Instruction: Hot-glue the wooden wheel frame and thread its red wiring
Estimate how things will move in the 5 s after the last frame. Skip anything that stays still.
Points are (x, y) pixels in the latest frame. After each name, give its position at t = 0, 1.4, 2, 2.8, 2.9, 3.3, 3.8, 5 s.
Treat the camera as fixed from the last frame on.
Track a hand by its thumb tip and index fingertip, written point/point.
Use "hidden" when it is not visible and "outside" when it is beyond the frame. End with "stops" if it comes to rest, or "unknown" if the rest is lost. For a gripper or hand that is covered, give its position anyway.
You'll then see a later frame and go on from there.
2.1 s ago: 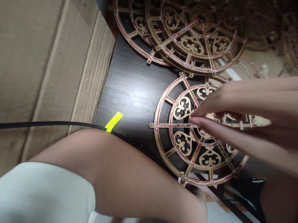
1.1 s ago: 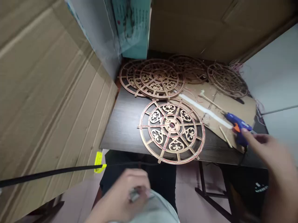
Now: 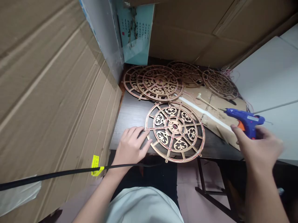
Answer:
wooden wheel frame with red wiring: (175, 127) (171, 132) (163, 124) stops
blue hot glue gun: (246, 120) (225, 133) (218, 141) (208, 156) (207, 157) (204, 156) (199, 157) (200, 159)
left hand: (150, 140)/(150, 132) (147, 154)/(152, 139) (172, 165)/(169, 155) (164, 159)/(170, 159) (163, 159)/(170, 159) (166, 160)/(172, 159) stops
right hand: (228, 127)/(240, 130) (214, 140)/(222, 141) (208, 149)/(217, 148) (203, 164)/(210, 161) (203, 165)/(210, 161) (202, 164)/(207, 161) (199, 165)/(201, 160) (203, 166)/(204, 163)

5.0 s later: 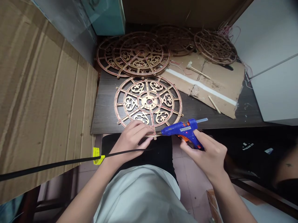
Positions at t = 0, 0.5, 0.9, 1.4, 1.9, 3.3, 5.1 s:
blue hot glue gun: (183, 131) (184, 131) (183, 132) (190, 129) (245, 96) (215, 80) hidden
short wooden stick: (214, 105) (214, 105) (214, 105) (214, 105) (214, 105) (173, 65) (165, 73)
left hand: (151, 137)/(156, 133) (150, 137)/(156, 134) (150, 136)/(153, 131) (149, 137)/(153, 132) (132, 114)/(134, 113) (98, 46)/(100, 55) (113, 50)/(114, 57)
right hand: (188, 138)/(189, 135) (189, 138)/(189, 135) (188, 138)/(188, 134) (187, 138)/(193, 133) (236, 101)/(236, 107) (172, 45)/(173, 64) (162, 73)/(160, 75)

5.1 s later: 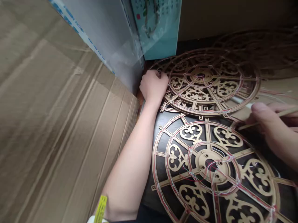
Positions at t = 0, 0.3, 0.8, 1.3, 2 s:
short wooden stick: (269, 118) (280, 128) (229, 164) (227, 163) (225, 161)
right hand: (254, 113)/(247, 114) (251, 124)/(238, 130) (212, 159)/(193, 148) (210, 156)/(193, 148) (211, 159)/(195, 149)

